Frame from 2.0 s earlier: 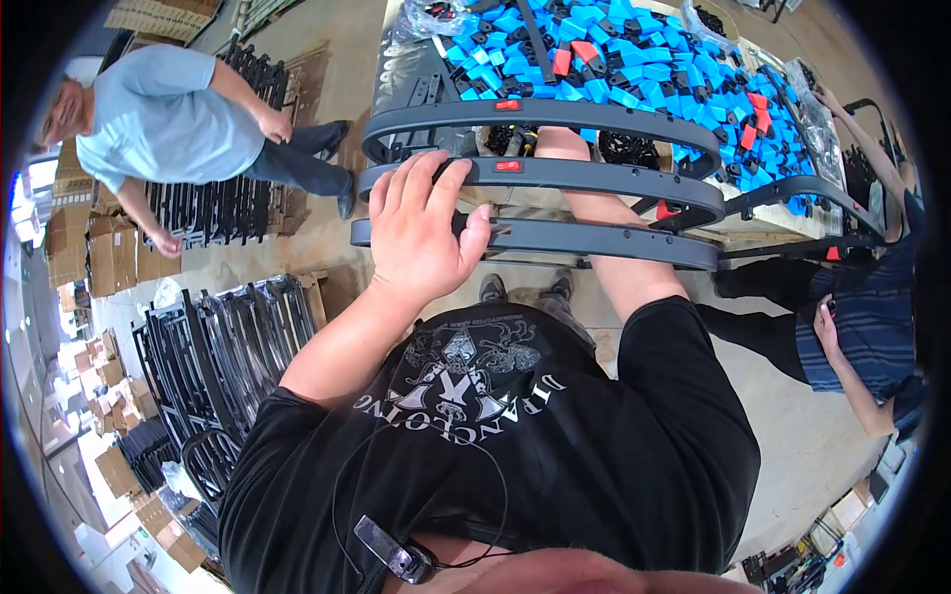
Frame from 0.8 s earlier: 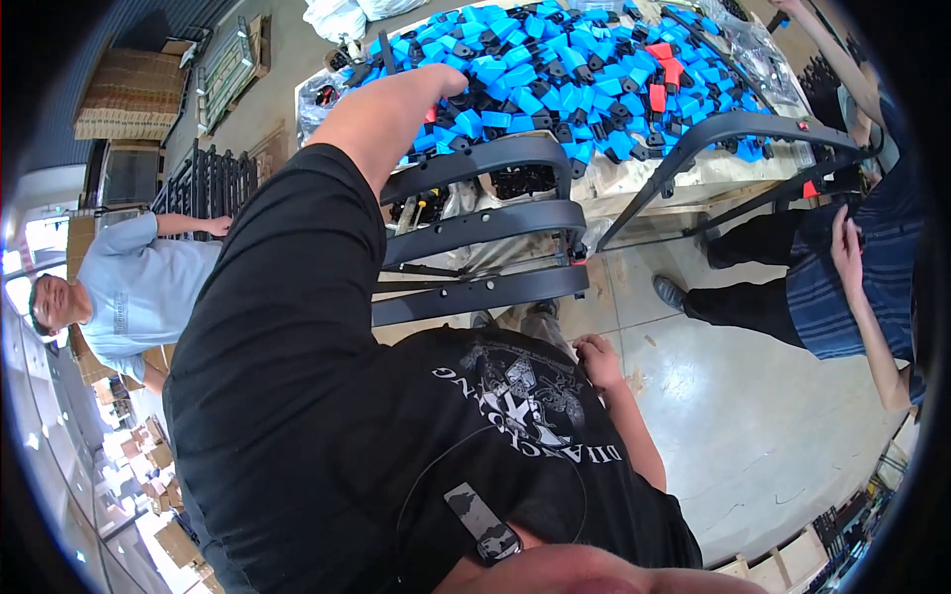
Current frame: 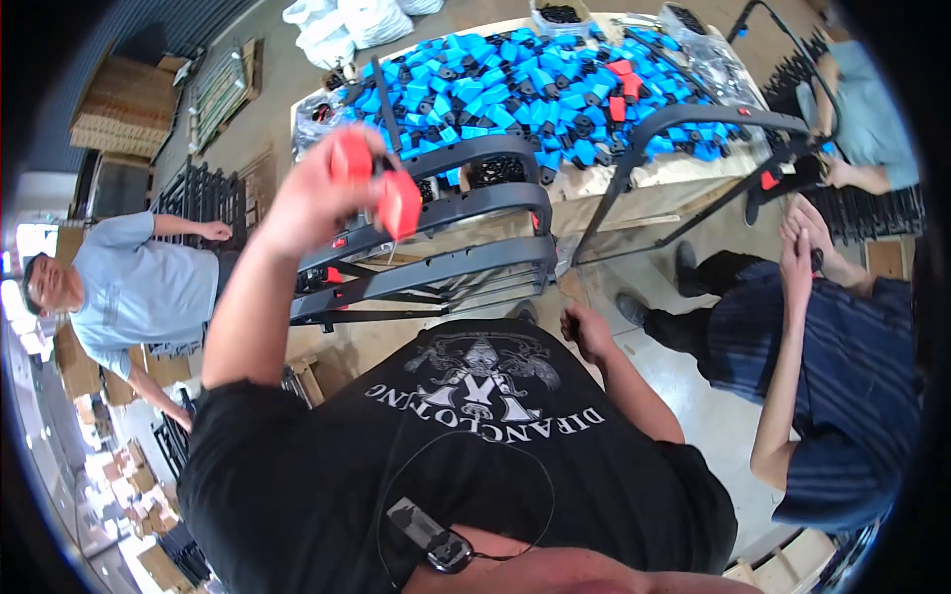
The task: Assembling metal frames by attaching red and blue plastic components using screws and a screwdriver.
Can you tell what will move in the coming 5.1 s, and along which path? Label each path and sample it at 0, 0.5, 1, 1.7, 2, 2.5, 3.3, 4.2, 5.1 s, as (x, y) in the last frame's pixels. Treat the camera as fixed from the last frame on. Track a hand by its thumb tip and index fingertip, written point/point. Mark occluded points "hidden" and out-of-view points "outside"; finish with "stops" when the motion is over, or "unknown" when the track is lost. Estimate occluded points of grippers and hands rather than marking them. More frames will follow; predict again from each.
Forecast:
red and black plastic component: (398, 203) (475, 343) (510, 348) (531, 328) (545, 344) (541, 346) (527, 354) (563, 308) (565, 289)
red and black plastic component: (351, 157) (440, 314) (458, 362) (514, 333) (536, 379) (530, 381) hidden hidden hidden
handful of black screws and nuts: (569, 325) hidden hidden (577, 331) (577, 328) (562, 338) (549, 357) hidden hidden
black screw: hidden hidden hidden hidden hidden hidden (543, 331) (584, 282) (578, 269)
left hand: (386, 189)/(384, 152) (465, 337)/(448, 324) (473, 331)/(477, 346) (541, 328)/(540, 309) (557, 368)/(569, 332) (547, 371)/(556, 338) (541, 361)/(545, 333) (576, 311)/(567, 306) (570, 291)/(565, 289)
right hand: (570, 308)/(566, 320) (454, 362)/(487, 351) (508, 335)/(496, 346) (582, 312)/(567, 310) (586, 305)/(572, 306) (571, 312)/(556, 312) (551, 326)/(538, 337) (597, 273)/(586, 289) (587, 257)/(579, 272)

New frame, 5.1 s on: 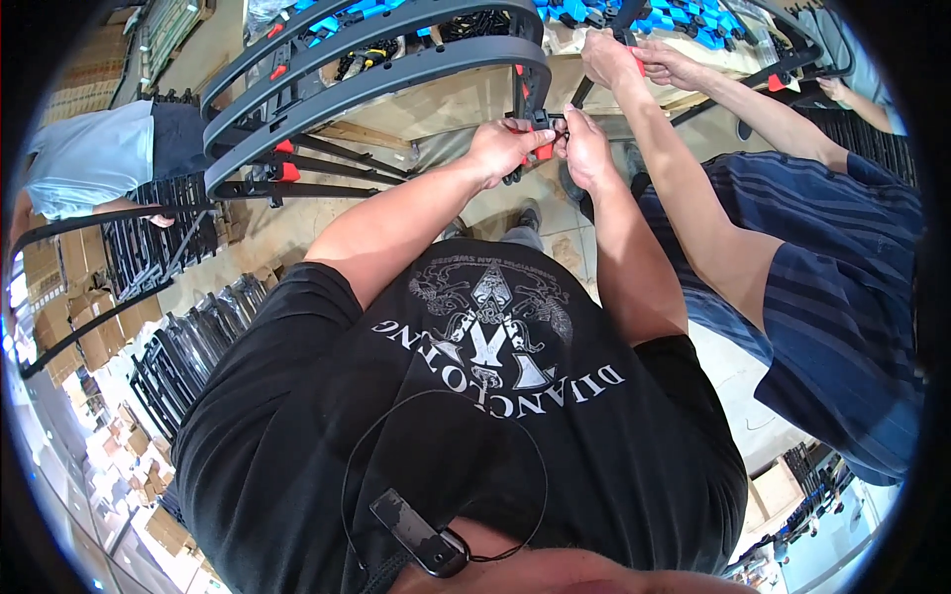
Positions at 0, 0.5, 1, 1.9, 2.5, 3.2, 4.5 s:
red and black plastic component: (542, 138) (539, 135) (546, 136) (527, 125) stops
red and black plastic component: hidden hidden hidden hidden (397, 195) (388, 216) (302, 213)
left hand: (549, 138)/(542, 140) (544, 144)/(541, 140) (556, 146)/(547, 149) (487, 211)/(498, 181) (418, 174)/(415, 177) (371, 172)/(367, 181) (275, 201)/(284, 200)
right hand: (568, 105)/(559, 120) (557, 107)/(550, 125) (564, 107)/(556, 120) (516, 145)/(475, 169) (425, 212)/(423, 211) (379, 223)/(386, 229) (291, 228)/(306, 211)

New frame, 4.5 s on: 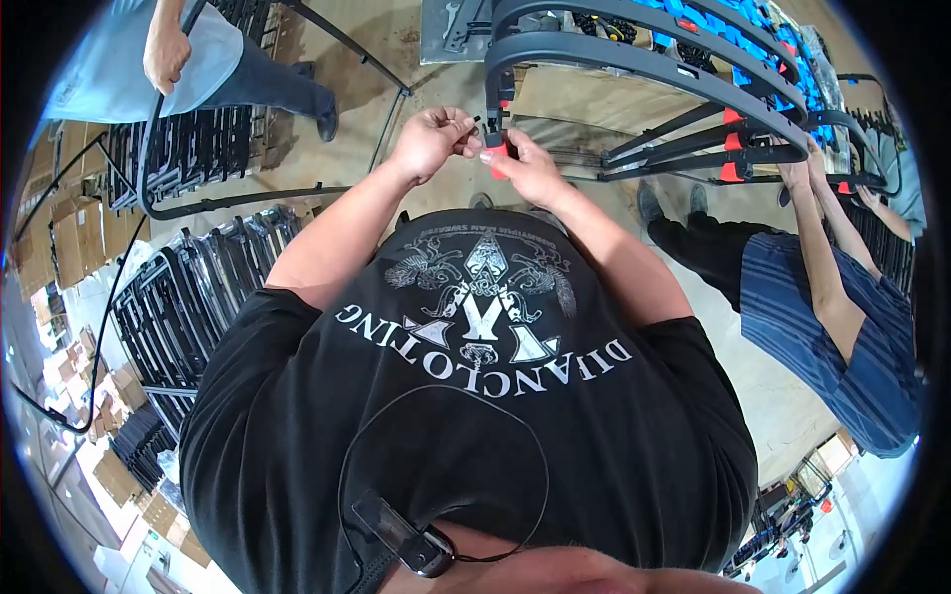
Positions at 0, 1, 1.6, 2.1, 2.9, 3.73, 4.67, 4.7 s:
red and black plastic component: (495, 148) (489, 145) (490, 139) (492, 140) hidden hidden (493, 128) (493, 128)
left hand: (467, 120)/(474, 123) (460, 113)/(467, 123) (462, 110)/(468, 120) (478, 120)/(478, 126) (511, 165)/(519, 145) (506, 150)/(506, 133) (483, 130)/(471, 136) (484, 129)/(472, 134)
right hand: (481, 160)/(493, 148) (477, 155)/(487, 142) (481, 147)/(486, 135) (486, 148)/(485, 138) (559, 120)/(512, 132) (520, 139)/(512, 137) (503, 128)/(499, 123) (504, 129)/(501, 125)

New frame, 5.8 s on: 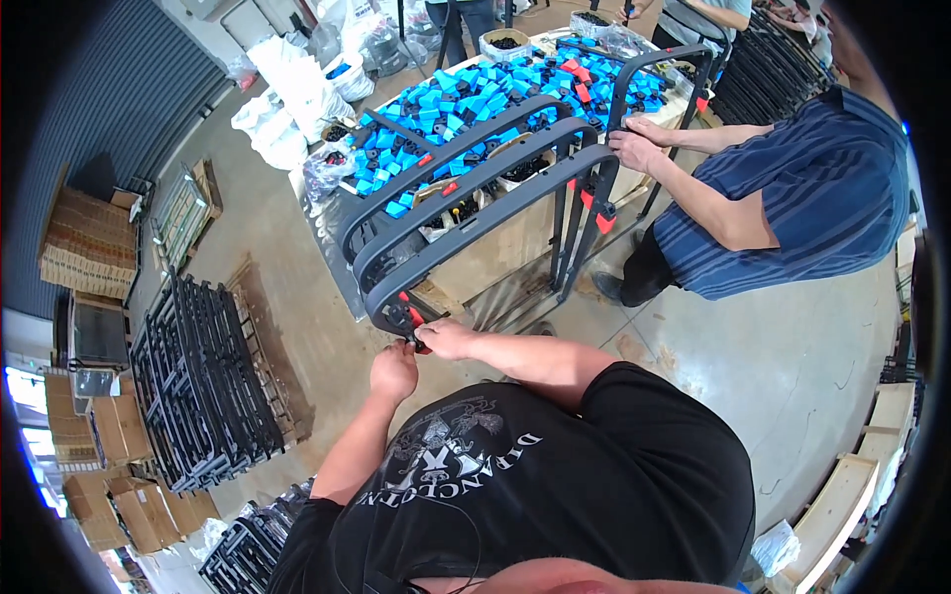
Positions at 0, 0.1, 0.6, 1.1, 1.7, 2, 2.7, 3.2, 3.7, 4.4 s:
left hand: (410, 346)/(407, 353) (409, 346)/(406, 353) (410, 345)/(407, 353) (410, 345)/(408, 353) (448, 358)/(444, 348) (464, 343)/(464, 337) (556, 278)/(555, 270) (589, 268)/(583, 259) (569, 225)/(570, 229) (580, 218)/(585, 232)
right hand: (417, 336)/(422, 339) (416, 329)/(421, 336) (415, 328)/(421, 338) (414, 324)/(418, 339) (439, 317)/(428, 340) (459, 313)/(448, 330) (562, 269)/(556, 275) (588, 257)/(582, 268) (600, 216)/(606, 205) (604, 217)/(609, 220)

